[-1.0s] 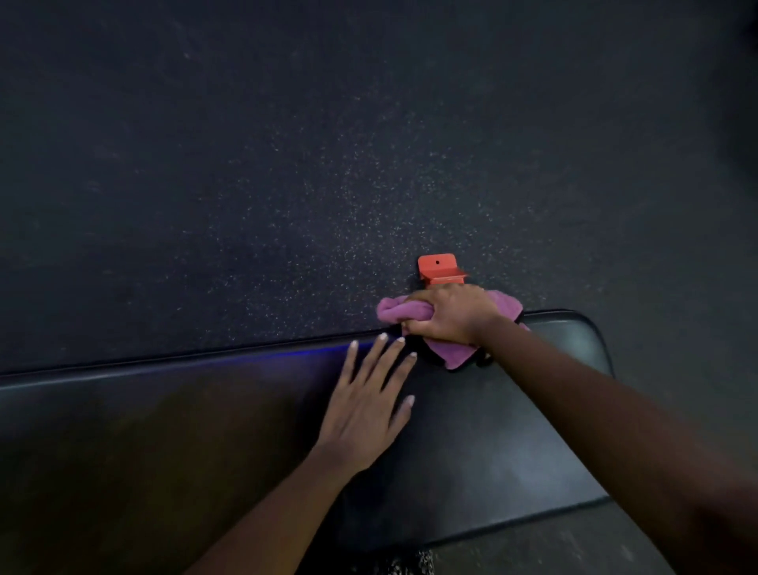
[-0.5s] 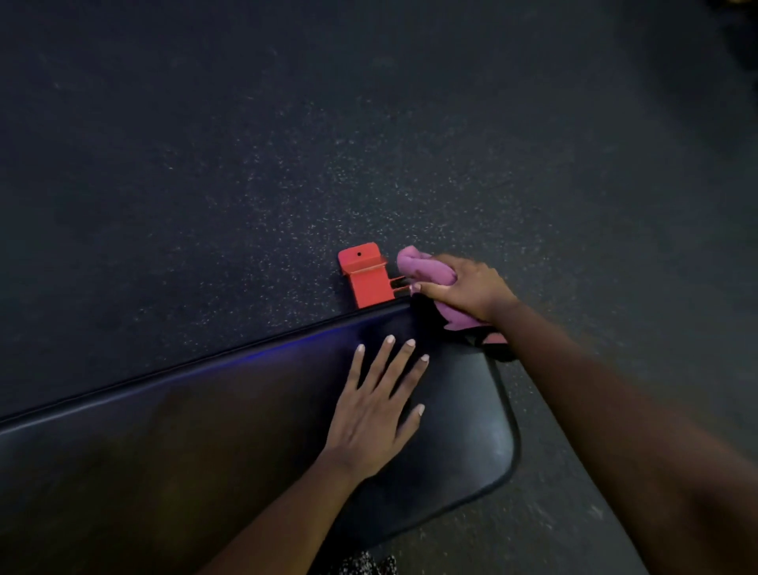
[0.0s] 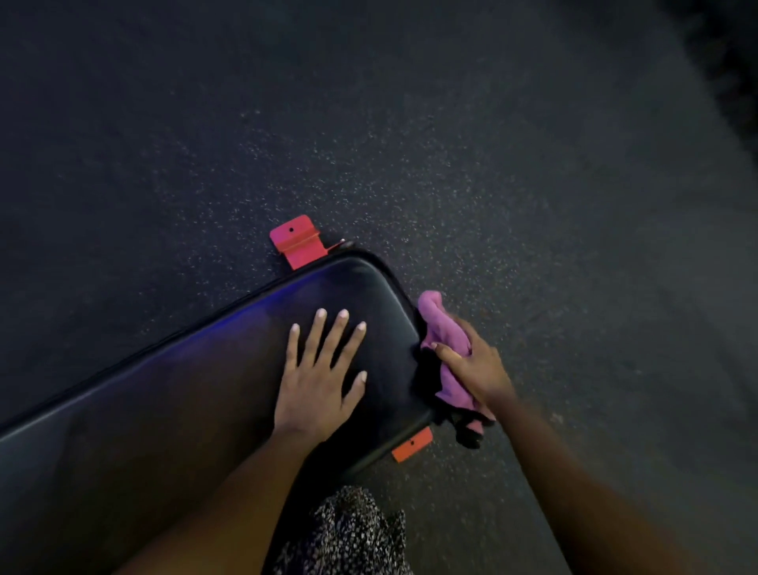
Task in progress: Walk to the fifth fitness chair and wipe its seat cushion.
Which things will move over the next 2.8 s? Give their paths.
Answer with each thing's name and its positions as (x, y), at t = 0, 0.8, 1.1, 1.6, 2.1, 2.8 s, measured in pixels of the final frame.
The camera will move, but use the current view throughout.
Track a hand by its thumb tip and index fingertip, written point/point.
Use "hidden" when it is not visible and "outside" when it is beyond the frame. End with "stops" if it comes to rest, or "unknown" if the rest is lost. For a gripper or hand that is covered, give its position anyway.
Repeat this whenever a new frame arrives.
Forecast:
pink and black cleaning cloth: (451, 362) outside outside outside outside outside
left hand: (359, 373)/(355, 323) outside/(268, 559) outside outside outside outside
right hand: (436, 349)/(441, 313) outside outside outside outside outside

